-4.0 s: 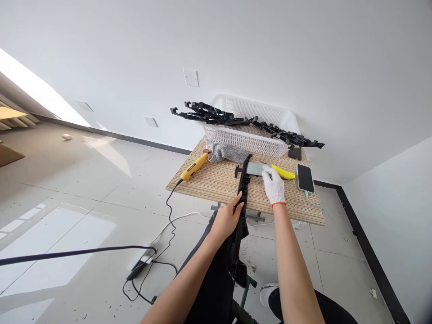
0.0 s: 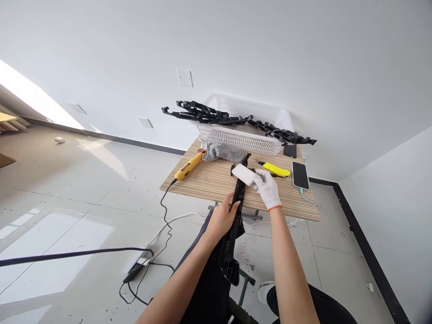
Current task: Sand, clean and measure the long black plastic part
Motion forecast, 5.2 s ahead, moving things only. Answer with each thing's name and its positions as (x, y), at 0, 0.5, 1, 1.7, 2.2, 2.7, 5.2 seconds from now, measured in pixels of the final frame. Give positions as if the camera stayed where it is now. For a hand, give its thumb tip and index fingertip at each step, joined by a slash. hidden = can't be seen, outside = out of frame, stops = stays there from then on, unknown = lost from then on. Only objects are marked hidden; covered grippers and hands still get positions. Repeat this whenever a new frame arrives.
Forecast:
gray and white sanding block: (244, 175) (246, 171) (249, 170) (253, 169) (251, 170) (264, 170) (253, 180)

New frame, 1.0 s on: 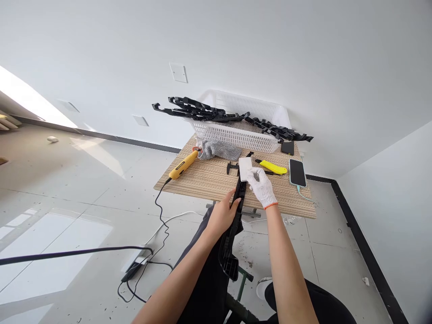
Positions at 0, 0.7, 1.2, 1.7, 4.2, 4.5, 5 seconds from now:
long black plastic part: (234, 217) (233, 216) (231, 216) (232, 217) (229, 219) (225, 219) (222, 218)
gray and white sanding block: (245, 168) (249, 167) (247, 168) (260, 168) (249, 178) stops
left hand: (239, 198)/(236, 190) (237, 199)/(234, 190) (234, 198)/(231, 190) (234, 200)/(232, 191) (235, 204)/(232, 190) (230, 204)/(229, 193) (225, 201)/(225, 191)

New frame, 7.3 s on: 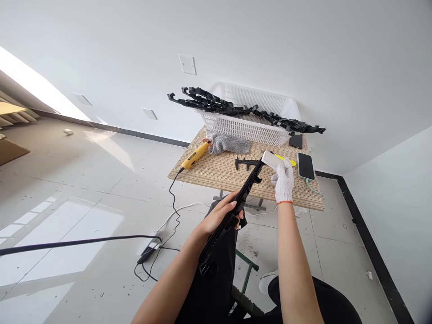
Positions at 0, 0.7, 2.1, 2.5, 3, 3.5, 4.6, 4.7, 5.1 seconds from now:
long black plastic part: (234, 211) (228, 203) (244, 209) (241, 199) (245, 205) (248, 209) (253, 210) (250, 208) (244, 204)
gray and white sanding block: (272, 161) (269, 162) (273, 157) (277, 158) (280, 158) (277, 157) (278, 161) stops
left hand: (236, 202)/(242, 189) (228, 195)/(226, 179) (247, 206)/(253, 204) (244, 197)/(246, 202) (250, 207)/(254, 196) (250, 212)/(256, 198) (252, 217)/(257, 197) (250, 214)/(255, 194) (247, 210)/(250, 191)
right hand: (281, 165)/(285, 157) (277, 165)/(281, 158) (280, 165)/(285, 158) (285, 165)/(289, 158) (288, 166)/(291, 160) (282, 165)/(286, 159) (291, 163)/(281, 171) (292, 163)/(282, 168) (293, 163)/(284, 166)

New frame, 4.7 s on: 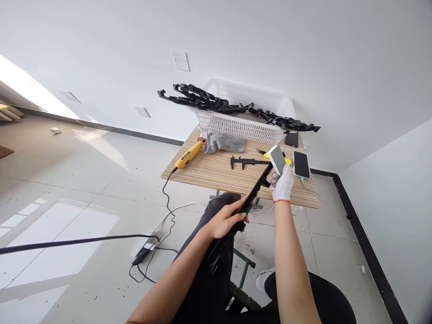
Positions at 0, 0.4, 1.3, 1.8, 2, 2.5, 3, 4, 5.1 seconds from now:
long black plastic part: (246, 207) (240, 203) (245, 207) (226, 201) (229, 201) (239, 203) stops
gray and white sanding block: (277, 159) (277, 159) (266, 162) (268, 160) (267, 160) (272, 158) (274, 158) (281, 156) (264, 161)
left hand: (245, 214)/(251, 193) (242, 209)/(246, 190) (245, 214)/(251, 194) (227, 195)/(230, 180) (230, 196)/(233, 181) (240, 205)/(243, 188) (241, 204)/(243, 188) (240, 203)/(242, 188) (238, 200)/(240, 186)
right hand: (288, 162)/(278, 167) (288, 162)/(280, 165) (280, 161)/(275, 167) (282, 162)/(277, 169) (282, 162)/(279, 164) (276, 165)/(280, 165) (278, 165)/(281, 164) (284, 164)/(283, 165) (270, 167)/(279, 157)

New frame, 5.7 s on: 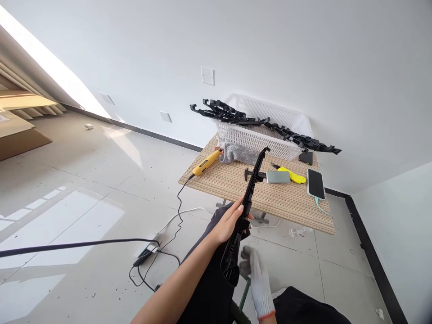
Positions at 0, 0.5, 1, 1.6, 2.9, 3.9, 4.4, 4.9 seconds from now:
long black plastic part: (244, 211) (239, 193) (226, 181) (252, 155) stops
yellow corded rotary tool: (207, 163) (207, 163) (207, 163) (206, 161) (211, 156) (220, 162) (223, 165) (248, 178)
left hand: (242, 204)/(247, 193) (240, 214)/(236, 192) (220, 183)/(208, 165) (204, 169)/(202, 162) (211, 164)/(206, 156) (218, 172)/(213, 162) (221, 176)/(217, 165) (244, 188)/(242, 177)
right hand: (253, 248)/(244, 248) (230, 252)/(233, 236) (254, 224)/(255, 215) (278, 170)/(277, 171) stops

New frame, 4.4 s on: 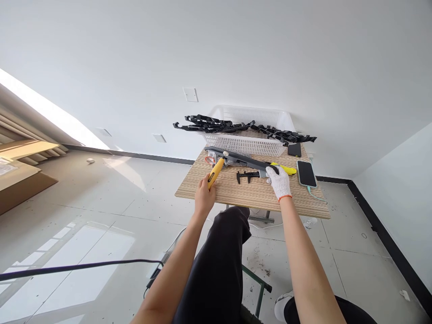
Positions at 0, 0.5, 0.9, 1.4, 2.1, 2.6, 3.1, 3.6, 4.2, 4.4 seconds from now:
yellow corded rotary tool: (215, 172) (240, 180) (245, 182) (229, 173) (208, 167) (231, 176) (244, 180) (205, 163) (253, 181) (248, 180)
left hand: (215, 182)/(210, 173) (237, 190)/(235, 180) (242, 192)/(240, 183) (227, 182)/(224, 175) (208, 175)/(204, 169) (230, 185)/(226, 177) (241, 189)/(240, 180) (207, 169)/(203, 164) (249, 192)/(248, 181) (243, 189)/(242, 178)
right hand: (268, 167)/(268, 168) (269, 167)/(268, 168) (273, 166)/(270, 170) (272, 166)/(270, 170) (272, 166)/(271, 170) (272, 166)/(270, 170) (276, 165)/(271, 169) stops

